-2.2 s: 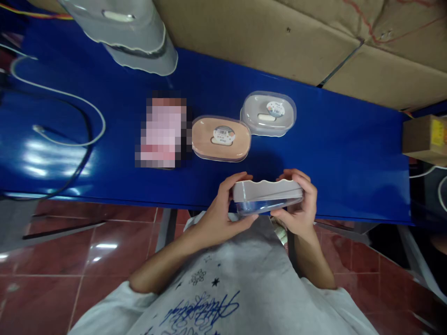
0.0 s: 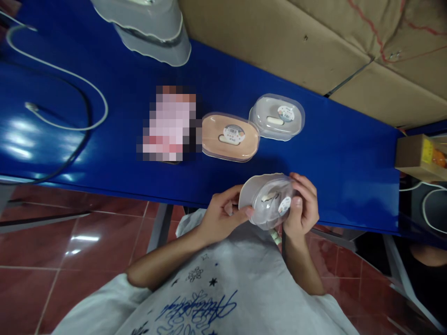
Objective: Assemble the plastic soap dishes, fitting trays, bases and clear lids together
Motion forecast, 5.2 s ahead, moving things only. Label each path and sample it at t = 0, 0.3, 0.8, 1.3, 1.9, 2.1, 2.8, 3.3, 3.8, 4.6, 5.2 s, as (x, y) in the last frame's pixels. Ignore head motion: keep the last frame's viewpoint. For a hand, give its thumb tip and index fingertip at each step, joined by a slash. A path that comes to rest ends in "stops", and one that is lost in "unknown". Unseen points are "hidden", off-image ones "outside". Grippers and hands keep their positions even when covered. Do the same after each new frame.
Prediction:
gray slotted soap dish shell: (263, 195) (267, 195) (265, 195) (267, 195) (289, 174) (291, 156) (306, 128) (306, 128) (306, 128) (291, 126) (296, 206)
clear lid with sticker: (276, 197) (277, 196) (273, 199) (267, 201) (290, 170) (294, 152) (311, 121) (311, 121) (311, 121) (295, 120) (310, 180)
peach slotted soap dish shell: (230, 138) (230, 138) (230, 138) (230, 138) (230, 138) (230, 138) (248, 185) (235, 200) (227, 191) (231, 149) (231, 149)
clear lid with sticker: (230, 135) (230, 135) (230, 135) (230, 135) (230, 135) (230, 135) (251, 183) (236, 118) (238, 111) stops
left hand: (256, 209)/(257, 194) (256, 201)/(262, 195) (256, 204)/(261, 193) (256, 214)/(250, 183) (247, 200)/(245, 170) (234, 177)/(243, 154) (239, 200)/(243, 165) (222, 216)/(219, 179) (225, 207)/(204, 161) (215, 218)/(229, 207) (282, 221)/(260, 172)

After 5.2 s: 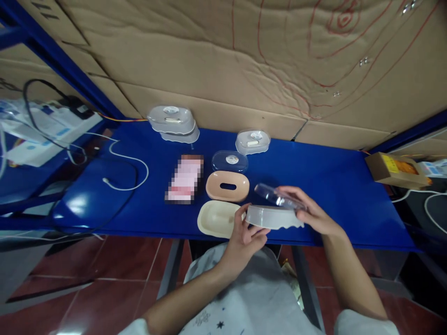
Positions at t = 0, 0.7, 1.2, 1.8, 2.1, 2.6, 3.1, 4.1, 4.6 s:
gray slotted soap dish shell: (274, 218) (277, 233) (280, 210) (286, 184) (284, 183) (271, 185) stops
clear lid with sticker: (278, 196) (280, 161) (280, 160) (280, 160) (280, 160) (267, 162) stops
cream soap dish base: hidden hidden (282, 235) (287, 230) (285, 224) (278, 220) (278, 215) stops
gray slotted soap dish shell: (253, 142) (253, 142) (253, 142) (253, 142) (253, 142) (253, 142) (269, 144) (303, 169) (273, 209)
clear lid with sticker: (254, 139) (254, 139) (254, 139) (254, 139) (254, 139) (254, 139) (271, 140) (307, 165) (284, 204)
left hand: (270, 234)/(251, 201) (279, 249)/(258, 208) (280, 248)/(256, 206) (280, 252)/(275, 216) (274, 246)/(287, 229) (268, 243)/(282, 230) (268, 249)/(283, 237) (273, 245)/(280, 226) (288, 231)/(274, 198)
right hand: (292, 222)/(275, 195) (278, 188)/(274, 164) (285, 229)/(271, 202) (283, 227)/(273, 206) (287, 199)/(279, 185) (270, 168)/(269, 154) (283, 152)/(281, 139) (298, 175)/(313, 159) (288, 233)/(281, 189)

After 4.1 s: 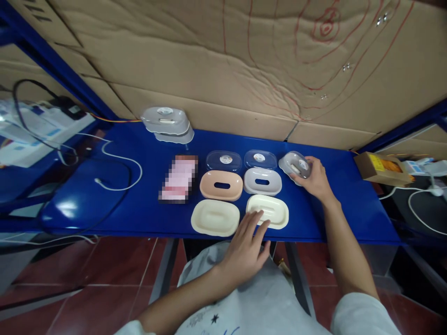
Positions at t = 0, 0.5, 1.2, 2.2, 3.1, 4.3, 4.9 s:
cream soap dish base: (215, 218) (215, 218) (215, 218) (215, 218) (215, 216) (222, 212) (220, 217)
gray slotted soap dish shell: (295, 167) (264, 205) (267, 219) (301, 182) stops
clear lid with sticker: (298, 164) (273, 200) (299, 160) stops
cream soap dish base: hidden hidden hidden (280, 236) (306, 216) (299, 210) (297, 210)
left hand: (265, 241)/(271, 222) (277, 226)/(265, 195) (281, 242)/(278, 217) (299, 268)/(283, 211) (230, 233)/(235, 222) (226, 216)/(223, 194) (192, 245)/(203, 262)
right hand: (289, 174)/(303, 158) (278, 228)/(271, 186) (291, 192)/(288, 166) (300, 218)/(301, 180) (311, 196)/(307, 176) (302, 204)/(302, 186) (228, 233)/(218, 228)

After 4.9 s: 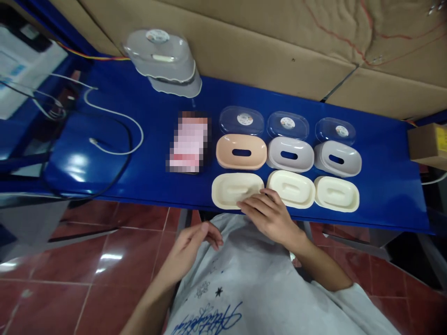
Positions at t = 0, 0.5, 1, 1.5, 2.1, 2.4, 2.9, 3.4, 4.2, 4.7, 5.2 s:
cream soap dish base: (291, 190) (291, 190) (291, 190) (291, 190) (291, 190) (291, 190) (291, 190) (291, 190) (291, 190) (291, 189) (259, 191)
peach slotted soap dish shell: (241, 152) (241, 152) (224, 191) (226, 191) (229, 190) (227, 191) (233, 193) (239, 185) (238, 154) (233, 103) (233, 103)
clear lid with sticker: (242, 121) (242, 121) (242, 121) (242, 121) (240, 134) (227, 188) (234, 191) (241, 182) (239, 150) (234, 98) (234, 98)
cream soap dish base: (237, 191) (220, 201) hidden hidden hidden hidden hidden hidden hidden hidden hidden
left hand: (210, 220)/(221, 235) (200, 201)/(216, 187) (203, 194)/(225, 182) (220, 197)/(223, 178) (201, 184)/(223, 178) (200, 184)/(230, 180) (204, 190)/(225, 181) (218, 186)/(224, 175) (220, 202)/(202, 176) (235, 206)/(235, 190) (240, 198)/(241, 183)
right hand: (246, 209)/(235, 203) (240, 189)/(232, 174) (239, 211)/(224, 204) (241, 191)/(227, 179) (237, 159)/(234, 127) (229, 218)/(222, 181) (269, 211)/(266, 187) (265, 211)/(262, 192) (231, 204)/(237, 182) (271, 209)/(272, 196) (251, 218)/(231, 216)

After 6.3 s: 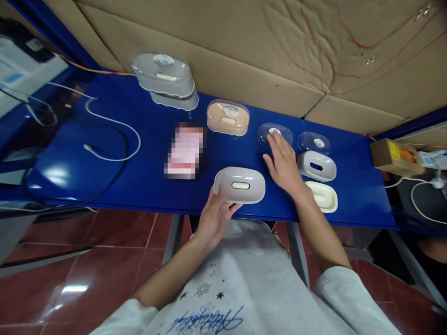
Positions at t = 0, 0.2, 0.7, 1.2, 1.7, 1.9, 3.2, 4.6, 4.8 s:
gray slotted soap dish shell: (240, 185) (238, 186) (241, 188) (242, 190) (245, 187) (255, 174) (269, 131) stops
clear lid with sticker: (275, 136) (271, 146) (243, 183) (243, 186) (247, 182) (256, 170) (271, 126) stops
gray slotted soap dish shell: (317, 167) (317, 167) (317, 167) (317, 167) (317, 167) (317, 167) (318, 164) (248, 191) (250, 191)
clear lid with sticker: (314, 142) (314, 142) (314, 142) (314, 142) (314, 142) (314, 142) (314, 142) (308, 150) (288, 166)
cream soap dish base: (323, 196) (323, 196) (323, 196) (323, 196) (323, 196) (323, 196) (251, 194) hidden hidden
left hand: (225, 187)/(226, 176) (224, 187)/(224, 173) (223, 185)/(231, 177) (225, 185)/(235, 178) (226, 188)/(232, 178) (225, 194)/(224, 177) (239, 196)/(247, 184) (234, 191)/(239, 179) (235, 191)/(241, 181)
right hand: (265, 158)/(263, 142) (264, 159)/(266, 140) (240, 204)/(239, 173) (240, 207)/(238, 176) (245, 202)/(247, 169) (254, 189)/(254, 161) (299, 182)/(300, 163) (295, 168)/(301, 150) (288, 181)/(298, 156)

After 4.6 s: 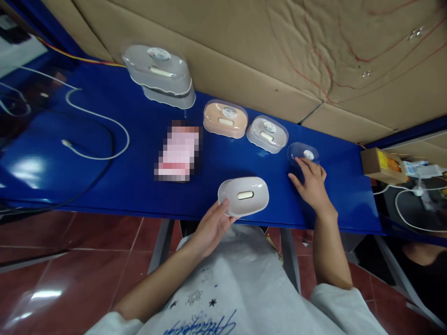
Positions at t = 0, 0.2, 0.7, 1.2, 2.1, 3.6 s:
peach slotted soap dish shell: (225, 120) (225, 120) (225, 120) (225, 120) (225, 120) (225, 202)
gray slotted soap dish shell: (244, 195) (246, 195) (246, 196) (243, 198) (310, 143) (310, 143)
clear lid with sticker: (304, 154) (284, 169) (267, 189) (248, 196) (312, 140) (312, 140)
left hand: (230, 195)/(234, 182) (231, 195)/(236, 183) (231, 194)/(242, 189) (230, 198)/(242, 190) (239, 206)/(244, 196) (197, 198)/(224, 190)
right hand: (291, 172)/(297, 155) (283, 185)/(294, 160) (269, 208)/(274, 173) (250, 219)/(256, 188) (272, 155)/(279, 129) (231, 199)/(227, 165)

